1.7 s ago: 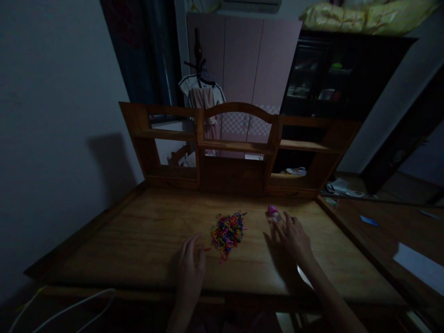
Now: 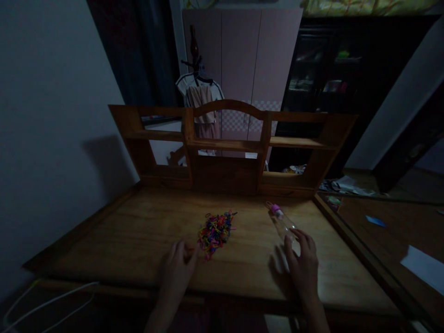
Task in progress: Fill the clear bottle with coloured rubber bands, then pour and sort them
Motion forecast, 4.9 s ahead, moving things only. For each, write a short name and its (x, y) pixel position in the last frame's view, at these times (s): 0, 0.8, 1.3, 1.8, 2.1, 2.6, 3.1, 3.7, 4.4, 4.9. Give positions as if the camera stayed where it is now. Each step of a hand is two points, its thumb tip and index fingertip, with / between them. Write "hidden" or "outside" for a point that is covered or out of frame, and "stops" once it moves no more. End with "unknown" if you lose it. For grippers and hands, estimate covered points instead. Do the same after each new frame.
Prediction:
pile of coloured rubber bands: (216, 232) (219, 228) (217, 232) (227, 237) (236, 239) (234, 243) (250, 243) (238, 247) (245, 241) (241, 245)
left hand: (197, 247)/(190, 238) (217, 214)/(220, 209) (196, 229)/(194, 223) (226, 233)/(228, 227) (233, 235)/(236, 234) (212, 210)/(216, 212) (241, 234)/(248, 233) (203, 245)/(214, 239) (237, 239)/(235, 226) (218, 234)/(221, 227)
right hand: (289, 242)/(291, 231) (290, 241)/(289, 236) (278, 237)/(278, 230) (216, 216)/(218, 218) (230, 226)/(230, 226) (248, 236)/(245, 234) (249, 222)/(247, 224) (235, 219)/(236, 224) (253, 227)/(247, 227) (272, 248)/(267, 249)

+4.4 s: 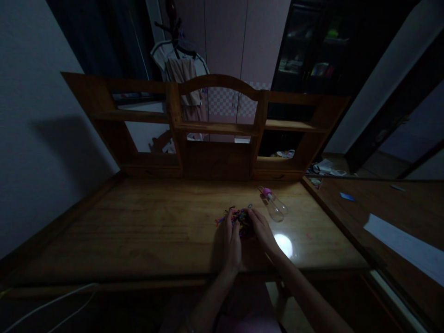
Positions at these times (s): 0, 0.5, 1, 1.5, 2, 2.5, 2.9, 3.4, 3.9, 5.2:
left hand: (236, 222)/(232, 210) (216, 220)/(217, 212) (229, 245)/(236, 244) (218, 230)/(224, 228) (219, 214)/(223, 216) (234, 206)/(241, 208) (216, 223)/(223, 216) (198, 231)/(203, 225) (200, 231)/(204, 226) (221, 231)/(224, 225)
right hand: (250, 210)/(243, 210) (268, 226)/(263, 228) (261, 202)/(255, 205) (267, 212)/(262, 212) (265, 212)/(259, 215) (259, 215)/(252, 210) (260, 221)/(252, 219) (260, 219)/(254, 214) (259, 243)/(253, 252) (271, 221)/(271, 213)

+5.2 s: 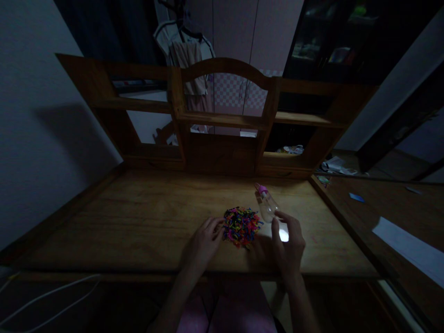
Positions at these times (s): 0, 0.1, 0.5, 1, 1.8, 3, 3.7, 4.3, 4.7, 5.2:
pink rubber band: hidden hidden hidden hidden hidden hidden hidden (214, 218) (179, 221) (179, 221)
left hand: (222, 229)/(226, 223) (225, 230)/(229, 224) (228, 229)/(227, 221) (222, 225)/(222, 221) (207, 199)/(209, 197) (243, 217)/(244, 219) (241, 223)/(240, 224) (213, 217)/(212, 216) (177, 224)/(175, 219) (154, 225)/(157, 222)
right hand: (275, 222)/(276, 214) (266, 228)/(263, 220) (247, 234)/(243, 215) (254, 227)/(250, 215) (257, 226)/(255, 218) (253, 230)/(249, 220) (247, 235)/(245, 224) (256, 229)/(253, 229) (258, 226)/(255, 225) (190, 191)/(189, 192)

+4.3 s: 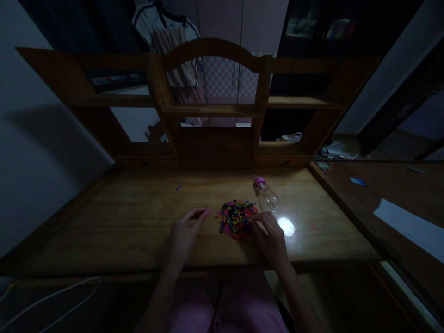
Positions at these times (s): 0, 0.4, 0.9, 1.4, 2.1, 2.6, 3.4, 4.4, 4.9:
pink rubber band: (212, 213) (177, 218) stops
red rubber band: hidden hidden hidden hidden hidden (211, 194) (203, 184) stops
left hand: (209, 213)/(208, 212) (174, 222)/(172, 217) (149, 224)/(153, 221) (154, 224)/(157, 223) (156, 224)/(161, 224) stops
right hand: (254, 222)/(251, 222) (255, 218)/(253, 218) (185, 188)/(184, 189) (214, 183)/(212, 181) (222, 221)/(220, 217) (215, 197)/(212, 197) (228, 200)/(224, 196) (234, 196)/(229, 200) (235, 193)/(231, 198)

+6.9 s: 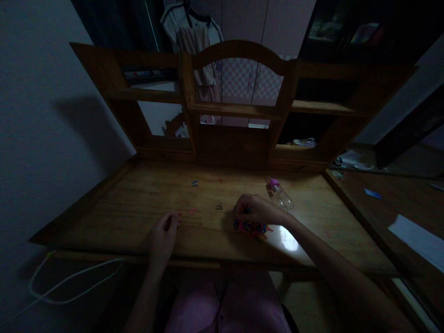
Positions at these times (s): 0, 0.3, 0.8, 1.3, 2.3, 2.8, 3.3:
yellow rubber band: hidden hidden (249, 210) (249, 201) (249, 190) stops
left hand: (177, 214)/(180, 215) (177, 214)/(180, 215) (177, 215)/(180, 215) (178, 215)/(180, 215) (194, 217)/(197, 216) (246, 204)/(246, 199) (250, 197)/(254, 198)
right hand: (240, 217)/(239, 215) (244, 210)/(244, 208) (249, 212)/(249, 211) (251, 202)/(252, 200) (316, 250)/(305, 227) unknown

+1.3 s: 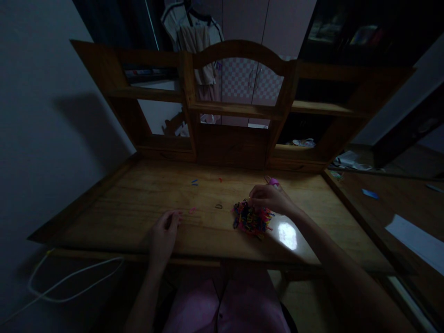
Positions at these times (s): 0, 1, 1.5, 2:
yellow rubber band: (249, 200) (249, 189) stops
left hand: (178, 214)/(180, 214) (194, 216)/(197, 215) (246, 203)/(246, 198) (250, 196)/(254, 198)
right hand: (250, 201)/(251, 199) (315, 246)/(305, 223) unknown

